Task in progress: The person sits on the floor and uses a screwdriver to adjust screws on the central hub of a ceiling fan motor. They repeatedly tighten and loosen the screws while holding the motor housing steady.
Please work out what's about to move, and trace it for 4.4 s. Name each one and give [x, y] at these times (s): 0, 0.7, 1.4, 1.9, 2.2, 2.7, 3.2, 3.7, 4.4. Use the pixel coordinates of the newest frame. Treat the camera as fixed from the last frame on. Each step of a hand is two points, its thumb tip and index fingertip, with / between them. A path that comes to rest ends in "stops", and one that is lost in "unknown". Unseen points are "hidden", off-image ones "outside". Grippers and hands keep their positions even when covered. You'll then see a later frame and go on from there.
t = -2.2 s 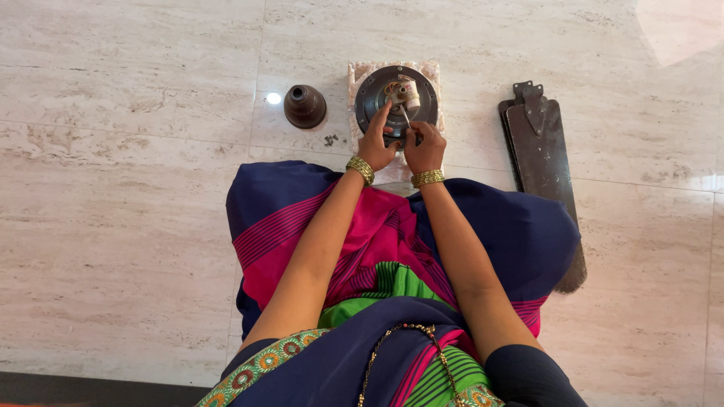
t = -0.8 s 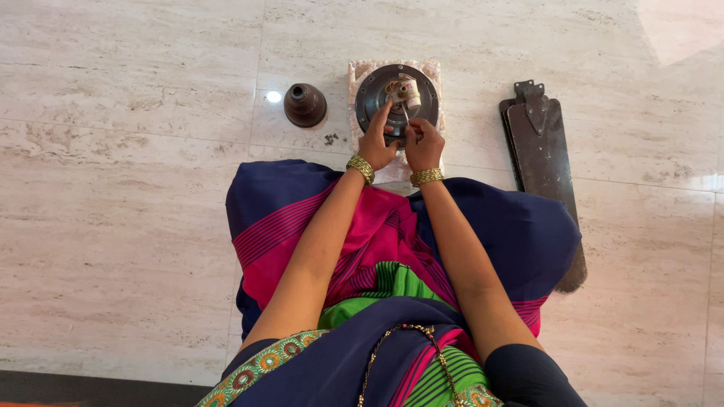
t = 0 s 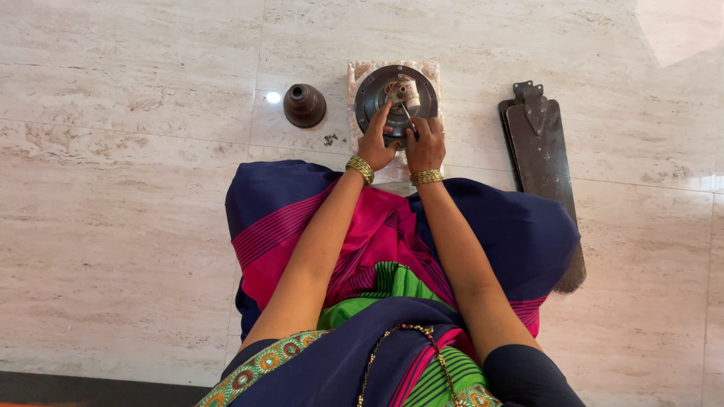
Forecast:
left hand: [398, 146]/[390, 100] [398, 145]/[391, 100] [399, 145]/[391, 99] [397, 145]/[390, 99] [398, 145]/[390, 100] [399, 145]/[390, 99] [397, 144]/[389, 100] [403, 153]/[399, 159] [408, 162]/[409, 165]

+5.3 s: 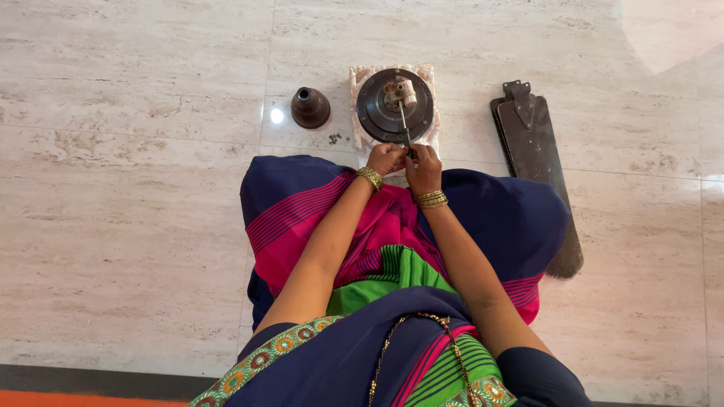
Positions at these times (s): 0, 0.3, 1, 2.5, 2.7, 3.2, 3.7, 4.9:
left hand: [408, 146]/[406, 150] [404, 143]/[410, 143] [404, 143]/[408, 143] [405, 146]/[408, 143] [408, 147]/[413, 140] [408, 147]/[412, 137] [409, 148]/[413, 137] [406, 145]/[415, 149]
right hand: [408, 157]/[412, 146] [407, 153]/[409, 146] [407, 152]/[413, 148] [417, 145]/[410, 145] [414, 146]/[415, 142] [411, 148]/[417, 133] [410, 148]/[416, 132] [409, 143]/[415, 139]

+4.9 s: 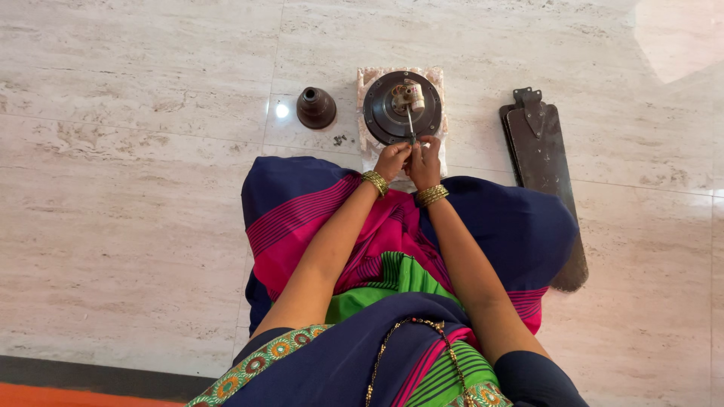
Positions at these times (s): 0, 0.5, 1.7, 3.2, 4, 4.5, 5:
left hand: [411, 146]/[420, 151] [408, 144]/[415, 141] [409, 146]/[415, 141] [405, 139]/[413, 133] [394, 138]/[391, 127] [385, 134]/[379, 123] [384, 134]/[378, 124]

